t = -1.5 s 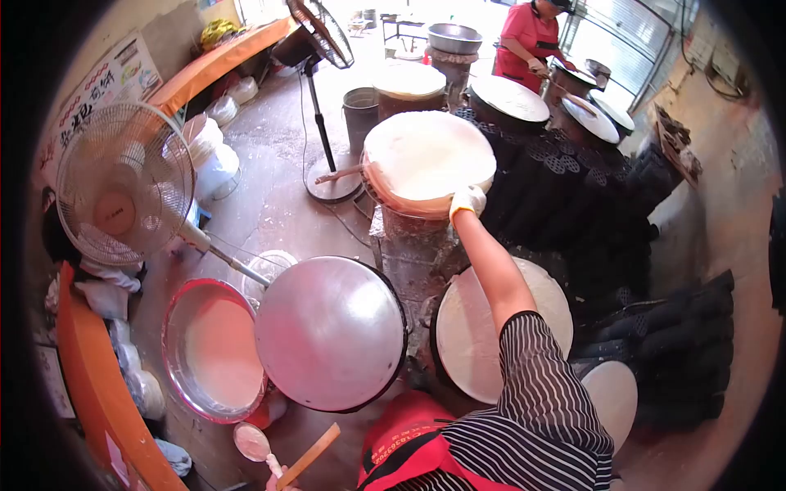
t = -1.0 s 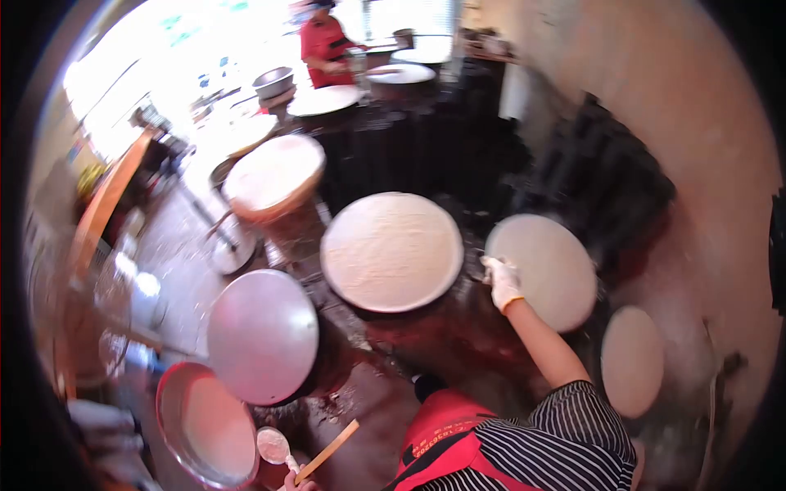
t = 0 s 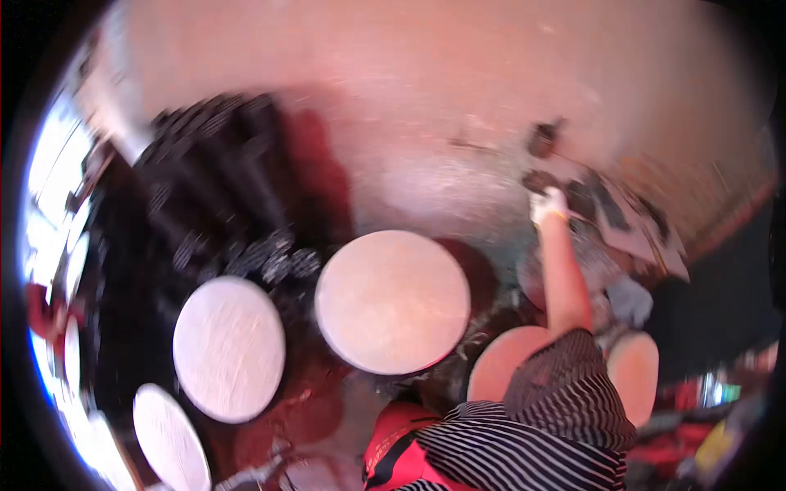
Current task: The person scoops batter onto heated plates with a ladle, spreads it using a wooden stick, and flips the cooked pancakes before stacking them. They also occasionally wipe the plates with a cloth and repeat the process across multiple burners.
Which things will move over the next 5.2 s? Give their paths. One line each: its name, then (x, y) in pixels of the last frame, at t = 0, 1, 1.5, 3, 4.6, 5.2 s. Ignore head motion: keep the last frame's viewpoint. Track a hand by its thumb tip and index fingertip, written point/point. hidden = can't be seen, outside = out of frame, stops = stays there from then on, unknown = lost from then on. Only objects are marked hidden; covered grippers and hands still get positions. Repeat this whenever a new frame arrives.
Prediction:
dark wiping cloth: (539, 183) outside hidden (465, 256) hidden hidden
right hand: (543, 184)/(544, 190) outside unknown

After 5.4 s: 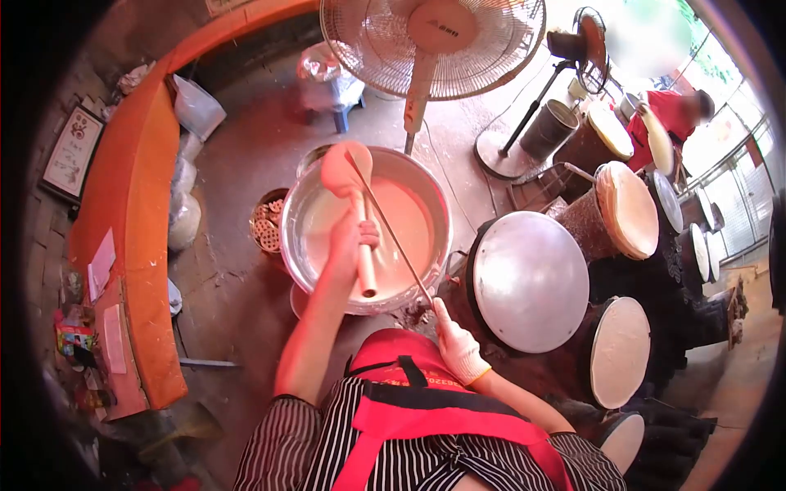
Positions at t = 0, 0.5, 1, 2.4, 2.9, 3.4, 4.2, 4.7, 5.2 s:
metal ladle with white handle: (357, 206) (316, 159) (573, 230) (433, 323) (400, 342) (420, 382) (445, 428) (442, 402) (368, 376)
long flat wooden stick: (399, 249) (417, 174) (597, 246) (552, 308) (552, 312) (562, 307) (574, 313) (584, 326) (527, 333)
left hand: (353, 201)/(363, 211) (318, 151)/(320, 165) (549, 245)/(548, 228) (445, 342)/(450, 346) (414, 352)/(413, 362) (440, 385)/(439, 384) (467, 429)/(456, 418) (461, 409)/(455, 397) (383, 396)/(387, 384)
right hand: (444, 334)/(443, 300) (458, 276)/(467, 243) (599, 316)/(609, 287) (549, 317)/(554, 306) (552, 322)/(555, 310) (566, 323)/(562, 312) (593, 323)/(583, 312) (588, 366)/(582, 354) (513, 360)/(503, 347)

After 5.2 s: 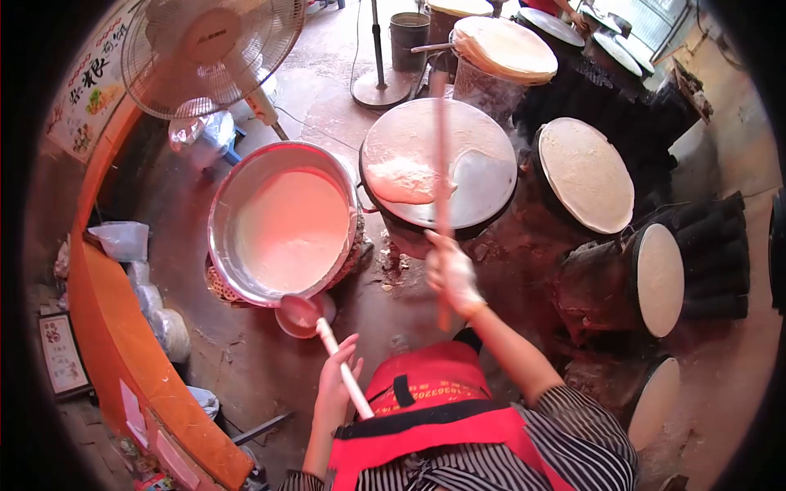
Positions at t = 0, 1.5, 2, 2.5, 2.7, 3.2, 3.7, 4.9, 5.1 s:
metal ladle with white handle: (328, 339) (353, 360) (412, 324) (438, 303) (437, 293) (445, 286) (439, 227) (467, 281) (534, 256)
long flat wooden stick: (442, 203) (475, 229) (487, 228) (499, 201) (499, 205) (512, 192) (508, 215) (541, 194) (567, 187)
left hand: (352, 349)/(354, 337) (382, 373)/(382, 358) (438, 328)/(438, 326) (449, 311)/(452, 312) (451, 301)/(451, 302) (455, 299)/(455, 300) (449, 230)/(445, 232) (459, 291)/(474, 287) (526, 266)/(540, 261)
right hand: (446, 238)/(430, 232) (478, 239)/(471, 243) (513, 240)/(501, 235) (514, 217)/(506, 203) (506, 220)/(504, 205) (513, 203)/(510, 191) (516, 248)/(512, 236) (565, 231)/(571, 223) (586, 215)/(592, 199)

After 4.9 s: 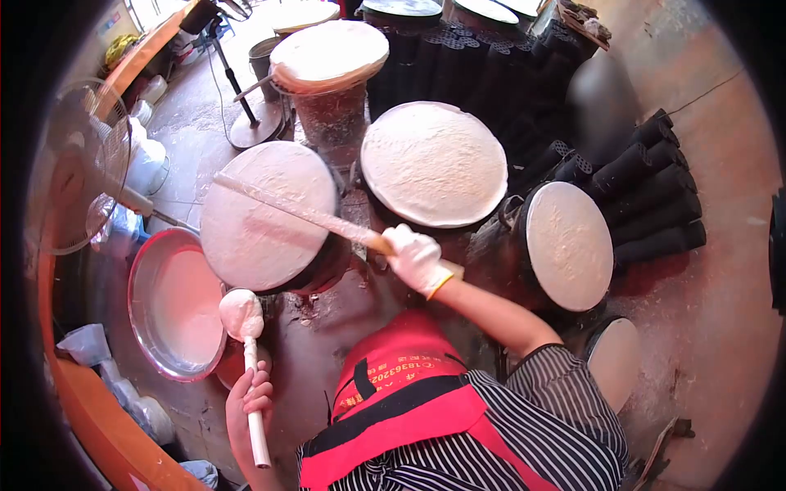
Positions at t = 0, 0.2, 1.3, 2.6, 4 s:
metal ladle with white handle: (250, 358) (293, 326) (220, 163) (484, 153) (315, 250)
long flat wooden stick: (338, 226) (381, 199) (396, 33) (512, 211) (450, 169)
large thin pancake: (434, 163) (436, 161) (330, 57) stops
left hand: (246, 370)/(257, 364) (284, 339)/(301, 328) (220, 169)/(228, 170) (484, 162)/(478, 156) (335, 265)/(333, 268)
right hand: (383, 255)/(386, 243) (419, 220)/(421, 199) (383, 44)/(383, 47) (507, 250)/(517, 232) (453, 189)/(451, 176)

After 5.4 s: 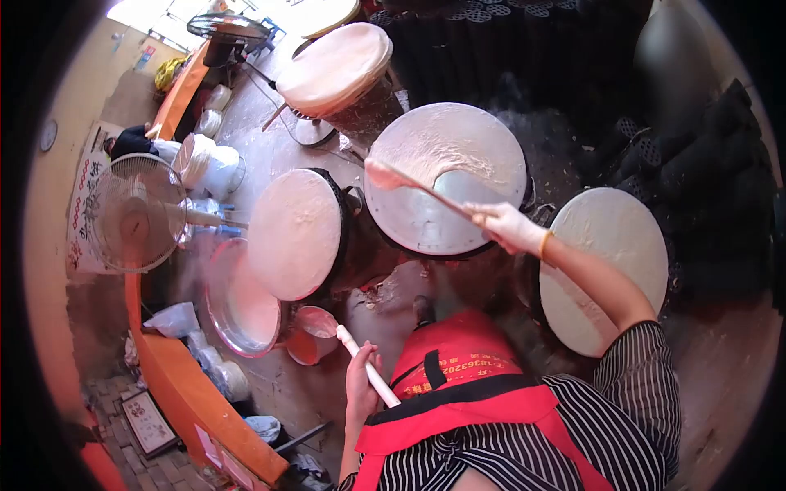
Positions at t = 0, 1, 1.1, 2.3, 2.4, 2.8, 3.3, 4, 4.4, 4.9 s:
metal ladle with white handle: (348, 342) (280, 331) (274, 335) (324, 325) (330, 324) (351, 331) (344, 323) (348, 324) (369, 260) (334, 280)
long flat wooden stick: (452, 206) (347, 212) (355, 204) (427, 275) (466, 276) (497, 266) (479, 249) (486, 248) (482, 275) (467, 273)
left hand: (368, 347)/(369, 343) (290, 349)/(296, 339) (285, 352)/(290, 344) (337, 345)/(343, 341) (343, 344)/(350, 340) (369, 349)/(373, 346) (351, 338)/(355, 338) (350, 341)/(354, 340) (377, 267)/(376, 271) (334, 282)/(342, 286)
right hand: (481, 221)/(470, 210) (348, 229)/(348, 222) (354, 217)/(357, 211) (436, 301)/(436, 284) (469, 298)/(468, 282) (504, 271)/(499, 260) (469, 263)/(479, 246) (472, 262)/(479, 245) (470, 309)/(480, 291) (456, 301)/(465, 281)

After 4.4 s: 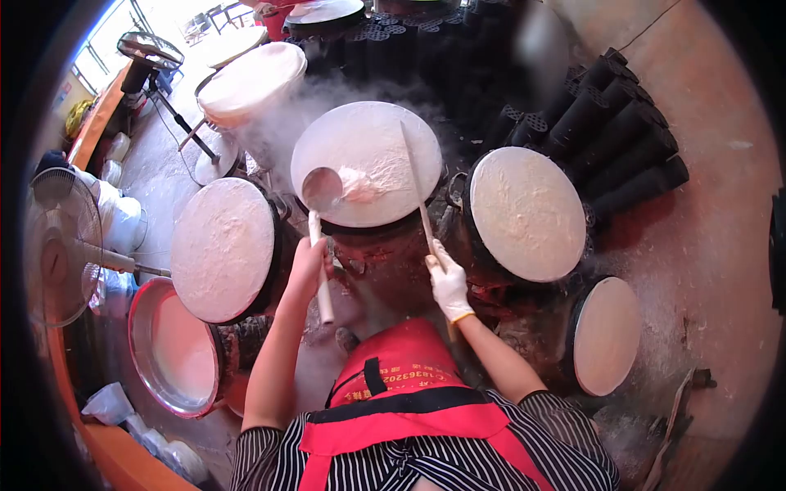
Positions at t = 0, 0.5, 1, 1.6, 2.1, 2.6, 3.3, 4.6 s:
metal ladle with white handle: (317, 233) (294, 239) (285, 308) (481, 392) (558, 445) (569, 458) outside (648, 386)
long flat wooden stick: (426, 227) (415, 222) (392, 256) (527, 466) outside outside outside (650, 369)
left hand: (326, 239)/(325, 245) (294, 243)/(305, 243) (291, 317)/(288, 321) (473, 394)/(472, 394) (557, 441)/(551, 448) (569, 455)/(562, 459) outside (647, 389)/(639, 393)
right hand: (425, 261)/(428, 245) (411, 252)/(414, 233) (400, 333)/(418, 307) (494, 486)/(493, 489) outside outside outside (663, 410)/(661, 408)

